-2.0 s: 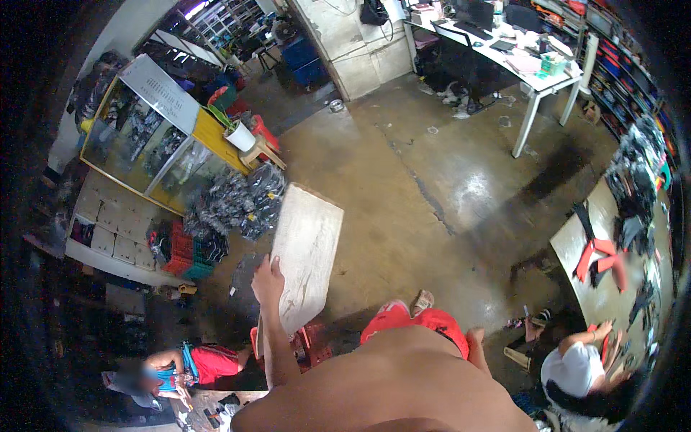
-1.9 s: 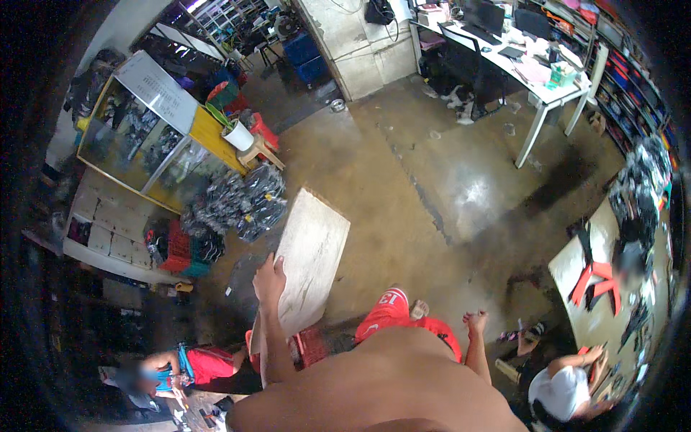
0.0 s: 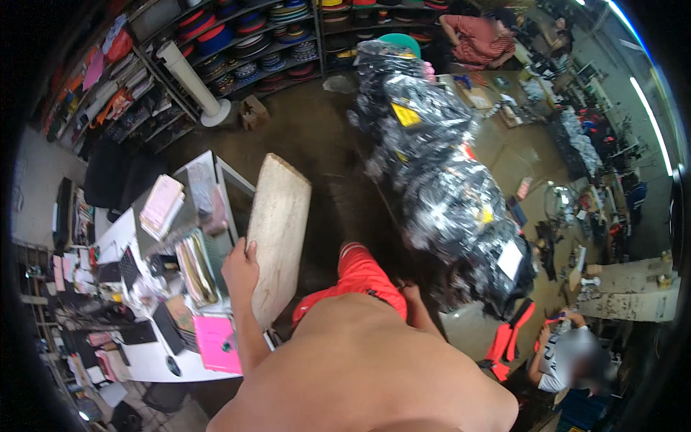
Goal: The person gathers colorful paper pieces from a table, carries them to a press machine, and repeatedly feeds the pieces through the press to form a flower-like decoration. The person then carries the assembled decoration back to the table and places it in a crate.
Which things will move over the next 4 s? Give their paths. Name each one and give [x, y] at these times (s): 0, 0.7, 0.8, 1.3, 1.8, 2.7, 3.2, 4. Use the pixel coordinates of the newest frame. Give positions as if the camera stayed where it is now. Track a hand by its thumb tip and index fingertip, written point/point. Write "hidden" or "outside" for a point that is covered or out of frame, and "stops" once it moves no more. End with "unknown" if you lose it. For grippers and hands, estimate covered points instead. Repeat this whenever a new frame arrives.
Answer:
pale wooden board: [276, 238] [237, 49] [239, 42] [279, 20] [323, 21] [338, 28] [338, 25] hidden
cigarette: hidden [331, 122] [332, 115] [336, 83] [341, 53] [302, 35] [282, 59] [252, 103]
left hand: [252, 245]/[245, 244] [217, 48]/[214, 52] [223, 38]/[221, 40] [275, 14]/[275, 13] [321, 15]/[324, 14] [334, 23]/[335, 23] [345, 19]/[347, 18] [327, 81]/[326, 82]
right hand: [397, 286]/[399, 282] [331, 121]/[334, 126] [327, 111]/[334, 116] [315, 107]/[312, 111] [336, 52]/[336, 54] [301, 33]/[300, 34] [277, 51]/[277, 51] [250, 102]/[251, 100]

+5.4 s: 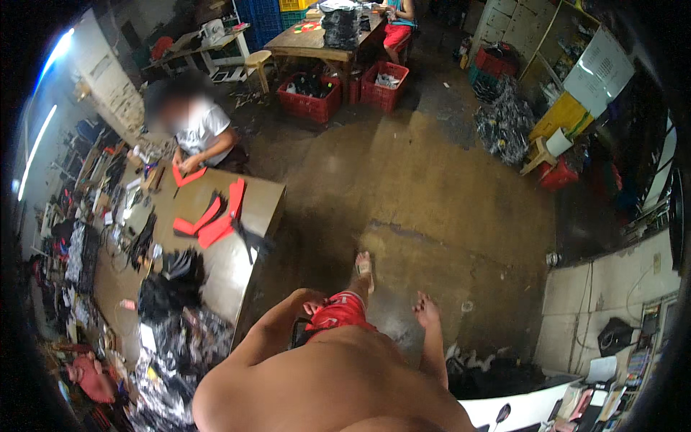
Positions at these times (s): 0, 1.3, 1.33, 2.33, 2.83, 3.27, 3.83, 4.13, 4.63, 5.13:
cigarette: [419, 298] hidden hidden [252, 30] hidden hidden hidden hidden hidden hidden
left hand: [325, 310]/[328, 308] [296, 81]/[298, 84] [291, 79]/[292, 82] [252, 32]/[252, 34] [296, 14]/[296, 16] [311, 17]/[305, 17] [313, 17]/[313, 19] [309, 11]/[310, 9] stops
right hand: [425, 295]/[420, 300] [359, 57]/[359, 59] [353, 57]/[353, 59] [270, 30]/[272, 31] [300, 20]/[304, 23] [313, 18]/[317, 22] [315, 15]/[318, 18] [311, 13]/[313, 15] [303, 16]/[305, 18] [299, 17]/[302, 19]

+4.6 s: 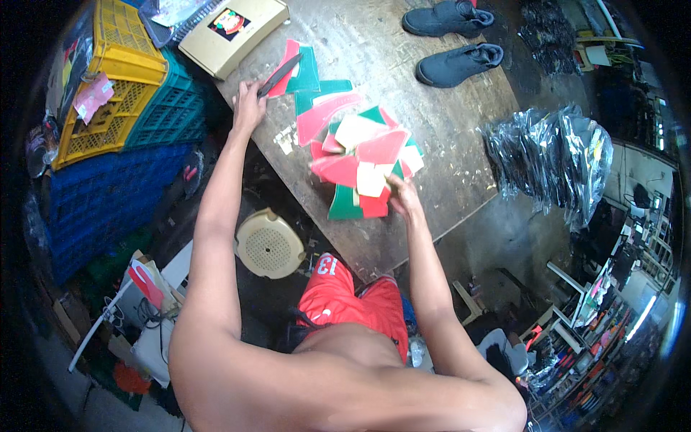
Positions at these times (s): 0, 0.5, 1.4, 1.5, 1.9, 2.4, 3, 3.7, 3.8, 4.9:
stack of red, green and yellow pieces: [365, 160] [344, 162] [341, 170] [354, 178] [392, 214] [392, 214] [516, 275] [563, 241] [584, 220] [639, 151]
black-handled scissors: [267, 85] [240, 89] [242, 85] [242, 85] [242, 85] [242, 85] hidden hidden hidden hidden
left hand: [264, 96]/[262, 80] [281, 84]/[266, 71] [319, 103]/[316, 101] [313, 100]/[311, 96] [373, 205]/[370, 193] [382, 226]/[363, 207] [528, 289]/[526, 280] [577, 246]/[575, 233] [598, 224]/[598, 215] [649, 157]/[647, 150]
right hand: [387, 175]/[386, 163] [352, 175]/[363, 168] [348, 186]/[355, 177] [362, 195]/[368, 184] [427, 217]/[411, 208] [414, 238]/[417, 226] [534, 309]/[537, 292] [578, 255]/[579, 246] [595, 235]/[595, 229] [647, 162]/[645, 158]

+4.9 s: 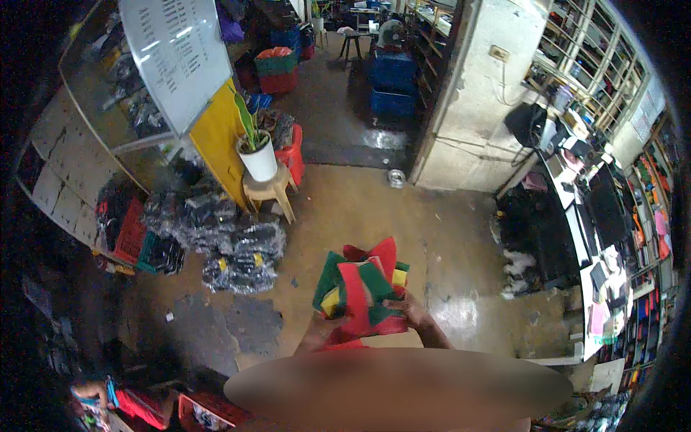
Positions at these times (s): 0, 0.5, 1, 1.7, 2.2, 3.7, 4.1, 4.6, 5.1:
stack of red, green and yellow pieces: [362, 289] [375, 117] [333, 47] [347, 22] [333, 10] outside outside outside outside
left hand: [351, 317]/[342, 292] [357, 119]/[355, 116] [326, 47]/[321, 51] [339, 19]/[340, 20] [329, 9]/[328, 10] outside outside outside outside
right hand: [384, 303]/[380, 289] [384, 128]/[387, 130] [343, 49]/[342, 51] [349, 25]/[350, 28] [337, 9]/[336, 12] outside outside outside outside

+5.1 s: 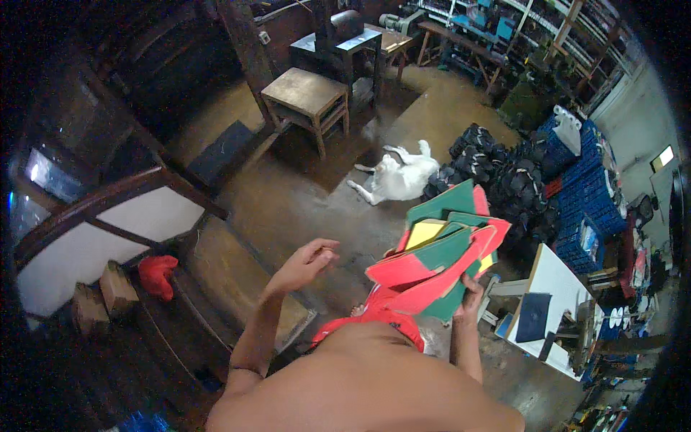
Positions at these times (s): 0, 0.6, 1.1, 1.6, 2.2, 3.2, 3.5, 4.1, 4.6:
stack of red, green and yellow pieces: [439, 251] [415, 89] [399, 74] [381, 46] [389, 40] [396, 54] [393, 54] [392, 37] [384, 40]
left hand: [330, 255]/[337, 248] [310, 71]/[313, 74] [275, 40]/[274, 44] [268, 37]/[266, 42] [266, 39]/[265, 42] [330, 55]/[333, 58] [347, 48]/[348, 51] [365, 18]/[365, 20] [380, 11]/[380, 12]
right hand: [464, 278]/[460, 259] [433, 95]/[428, 93] [401, 69]/[404, 76] [382, 39]/[384, 44] [392, 34]/[396, 38] [396, 51]/[402, 54] [391, 53]/[403, 54] [398, 34]/[399, 36] [393, 16]/[391, 17]

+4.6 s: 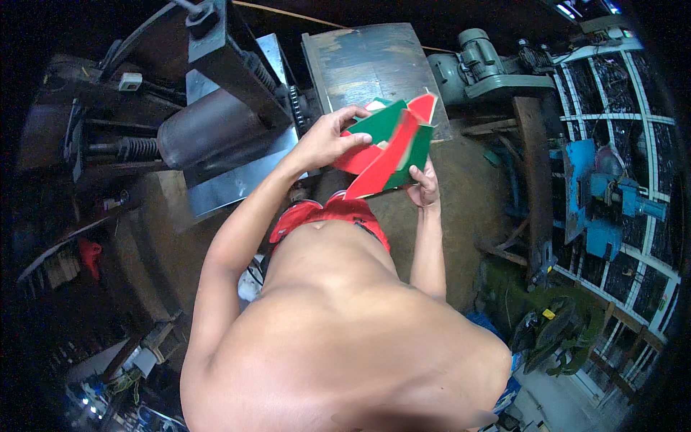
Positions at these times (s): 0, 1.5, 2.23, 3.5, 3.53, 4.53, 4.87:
red and green cutout piece: [365, 138] [216, 197] [183, 108] stops
red and green cutout piece: [397, 153] [332, 161] [282, 169] [212, 177] [209, 177] [193, 172] hidden
red and green cutout piece: hidden [280, 168] [242, 156] [249, 177] [242, 182] [199, 215] [215, 191]
left hand: [369, 138]/[372, 120] [224, 210]/[227, 207] [233, 214]/[235, 210] [204, 202]/[203, 195] [202, 201]/[204, 194] [215, 228]/[219, 230] [230, 202]/[236, 204]
right hand: [412, 165]/[411, 140] [335, 164]/[332, 153] [296, 168]/[290, 159] [299, 181]/[296, 166] [293, 183]/[290, 169] [307, 179]/[306, 171] [308, 179]/[307, 171]

